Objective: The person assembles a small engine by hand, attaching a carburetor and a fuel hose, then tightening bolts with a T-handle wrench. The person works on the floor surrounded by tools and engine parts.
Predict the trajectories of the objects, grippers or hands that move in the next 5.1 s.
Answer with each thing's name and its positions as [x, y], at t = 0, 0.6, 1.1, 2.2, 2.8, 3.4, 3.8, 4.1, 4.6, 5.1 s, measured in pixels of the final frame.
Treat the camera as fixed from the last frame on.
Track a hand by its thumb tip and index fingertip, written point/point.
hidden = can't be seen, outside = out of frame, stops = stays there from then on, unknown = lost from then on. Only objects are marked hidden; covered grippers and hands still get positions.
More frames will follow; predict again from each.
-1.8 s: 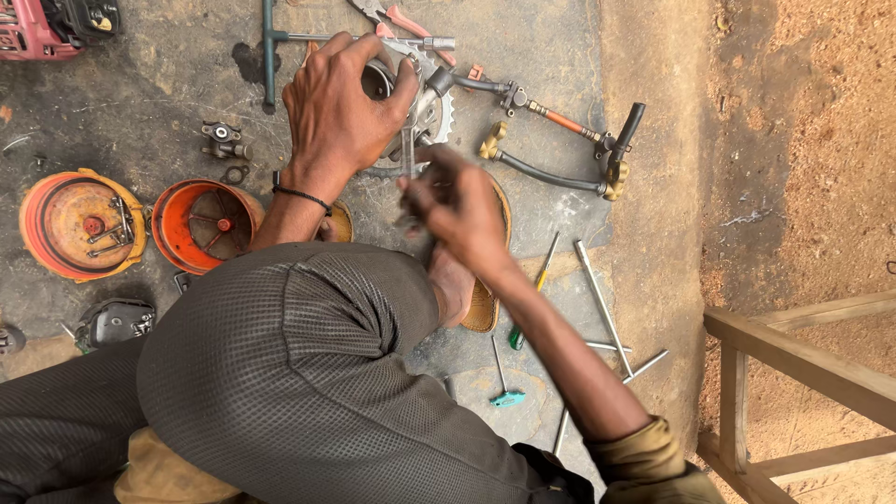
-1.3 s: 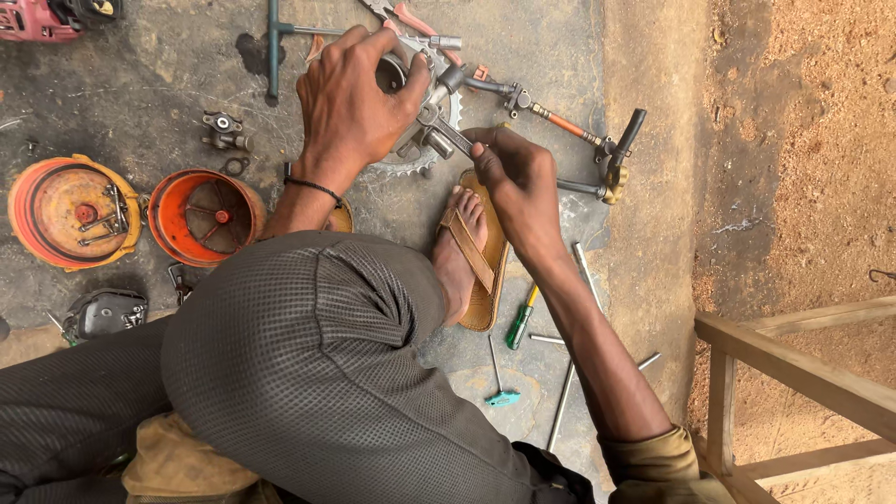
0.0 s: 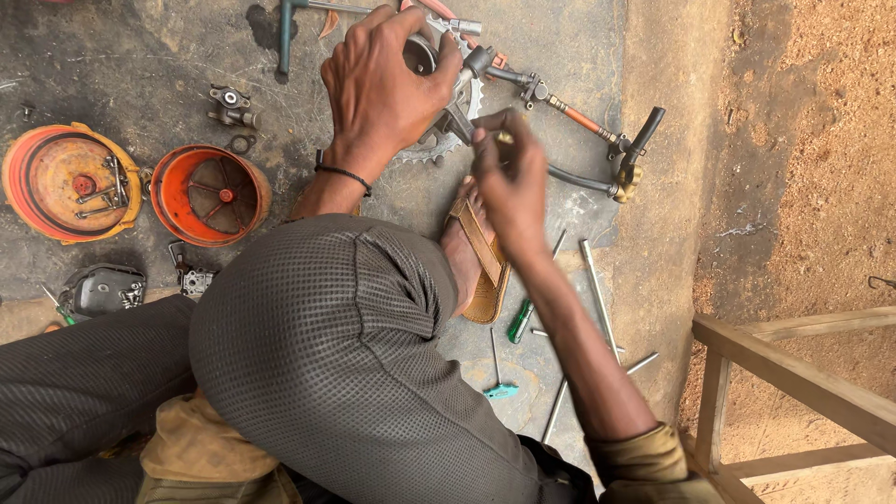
small steel spanner: [463, 123] [472, 121] [462, 121] [476, 88] [453, 111] [475, 100] [480, 77] [476, 84] [475, 89] [465, 107]
left hand: [451, 45]/[421, 56] [443, 49]/[436, 34] [446, 40]/[421, 43] [457, 38]/[416, 27] [454, 36]/[418, 46] [450, 35]/[411, 28] [466, 73]/[443, 26] [449, 94]/[451, 52] [444, 81]/[449, 45] [451, 102]/[443, 48]
right hand: [470, 126]/[467, 123] [483, 127]/[484, 129] [472, 125]/[471, 132] [488, 86]/[490, 78] [461, 116]/[469, 106] [491, 105]/[488, 96] [484, 78]/[488, 69] [485, 80]/[487, 77] [486, 88]/[497, 107] [480, 111]/[482, 111]

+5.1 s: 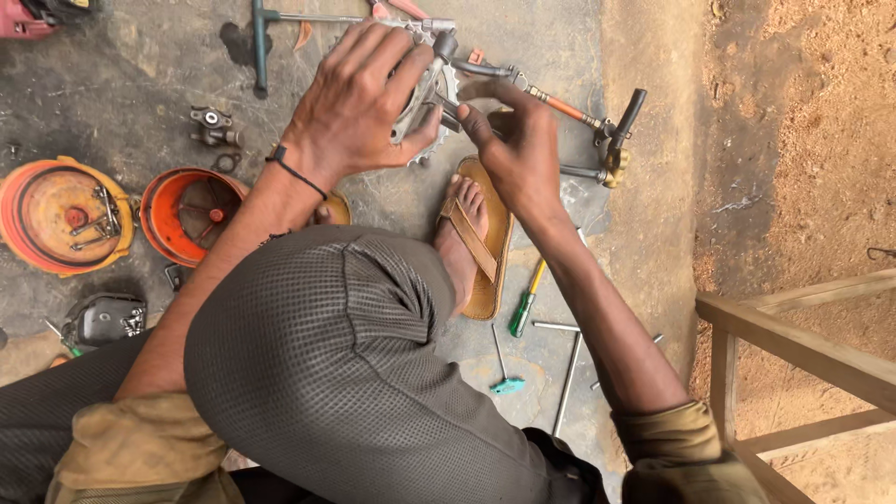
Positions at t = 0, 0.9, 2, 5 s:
silver metal pump housing: [414, 84] [416, 69] [410, 61] hidden
left hand: [436, 104]/[424, 50] [411, 46]/[416, 30] [409, 41]/[405, 33] unknown
right hand: [466, 111]/[468, 110] [467, 124]/[466, 117] [461, 119]/[462, 114] [459, 129]/[459, 119]

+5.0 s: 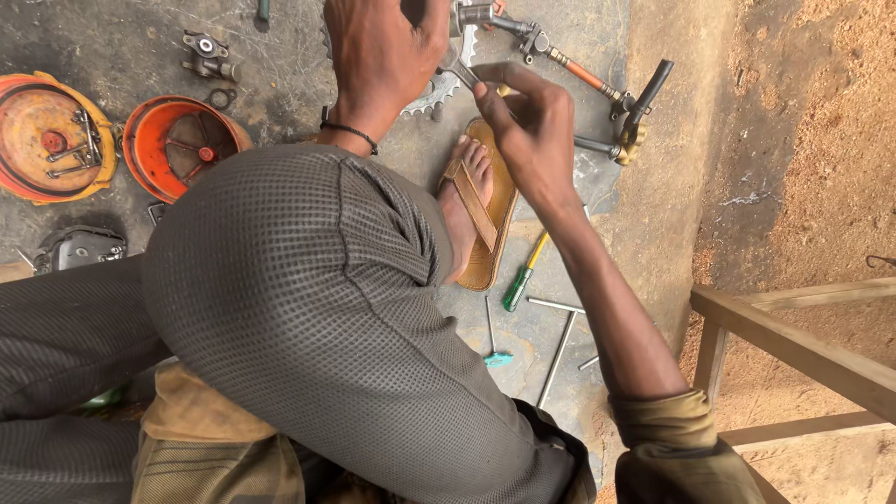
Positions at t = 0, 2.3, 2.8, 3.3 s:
small steel spanner: [466, 76] [465, 51] [468, 67] [450, 83]
right hand: [481, 90]/[480, 80] [476, 53]/[480, 51] [473, 67]/[484, 80] [467, 86]/[469, 92]

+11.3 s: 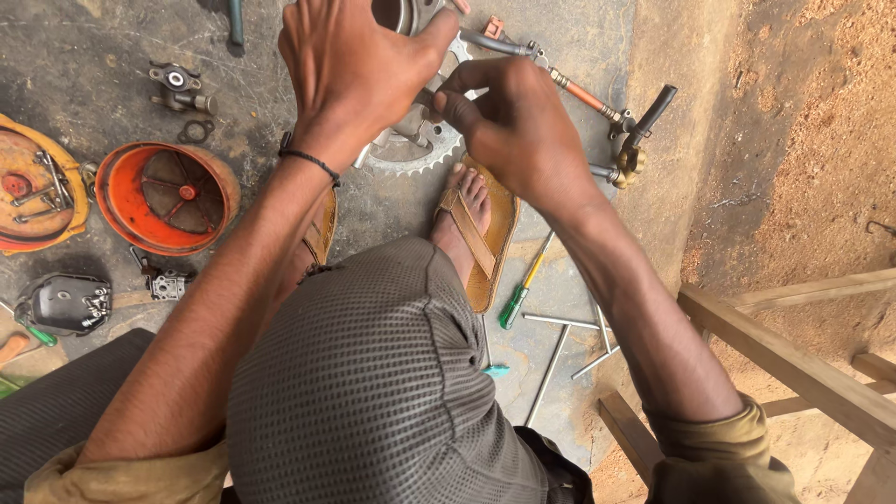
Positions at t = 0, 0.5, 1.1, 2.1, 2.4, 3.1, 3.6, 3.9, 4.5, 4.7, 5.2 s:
silver metal pump housing: hidden [420, 12] [404, 32] [410, 95] [425, 124] [393, 109] [424, 130] stops
small steel spanner: [427, 98] [429, 118] [552, 232] hidden hidden hidden hidden hidden hidden hidden hidden
small flanged metal valve fitting: [179, 88] [179, 88] [179, 88] [179, 88] [179, 88] [179, 88] [179, 88] [208, 125] [149, 58] [44, 46] [133, 196]
right hand: [439, 100]/[443, 102] [441, 124]/[439, 123] [556, 247]/[559, 230] [536, 335]/[539, 324] [536, 341]/[539, 332] [532, 341]/[537, 333] [527, 338]/[531, 330] [543, 337]/[544, 328] [465, 299]/[446, 283] [323, 264]/[304, 258] [218, 174]/[193, 146]

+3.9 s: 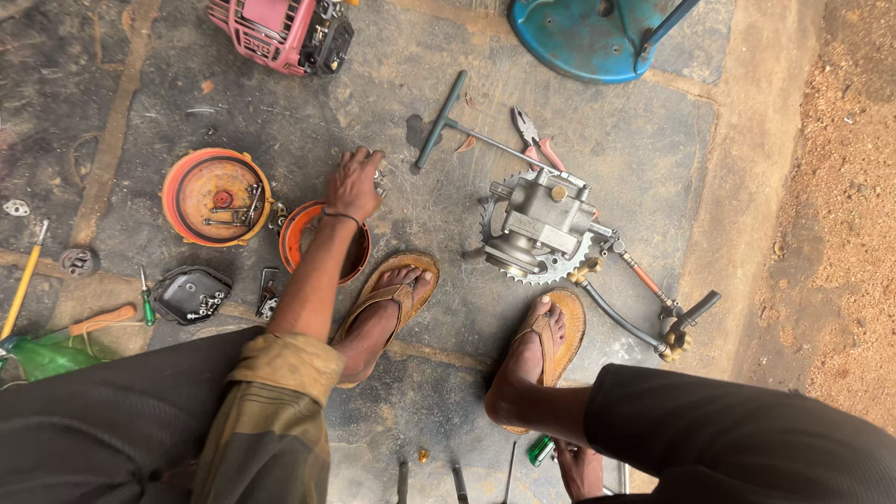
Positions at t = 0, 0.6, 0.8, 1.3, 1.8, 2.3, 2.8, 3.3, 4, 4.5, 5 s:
small flanged metal valve fitting: [377, 179] [367, 131] [343, 106] [334, 201] [328, 189] [389, 198] [458, 269] [553, 285] [600, 289] [594, 322] [625, 314]
small dark oval gasket: [362, 194] [362, 194] [362, 194] [369, 183] [379, 169] [412, 196] [482, 274] hidden hidden hidden hidden
left hand: [369, 191]/[380, 153] [376, 153]/[360, 129] [363, 123]/[334, 108] [342, 191]/[337, 183] [329, 178]/[328, 169] [404, 196]/[410, 175] [480, 300]/[485, 246] [565, 337]/[578, 270] [559, 313]/[628, 262] [575, 307]/[643, 278] [624, 298]/[615, 286]
right hand: [561, 440]/[563, 434] [528, 356]/[514, 339] [424, 295]/[410, 287] [367, 212]/[362, 188] [382, 176]/[384, 163] [420, 217]/[416, 196] [478, 308]/[491, 259] [551, 362]/[610, 284] [585, 314]/[638, 249] [580, 332]/[585, 284] [602, 311]/[617, 291]

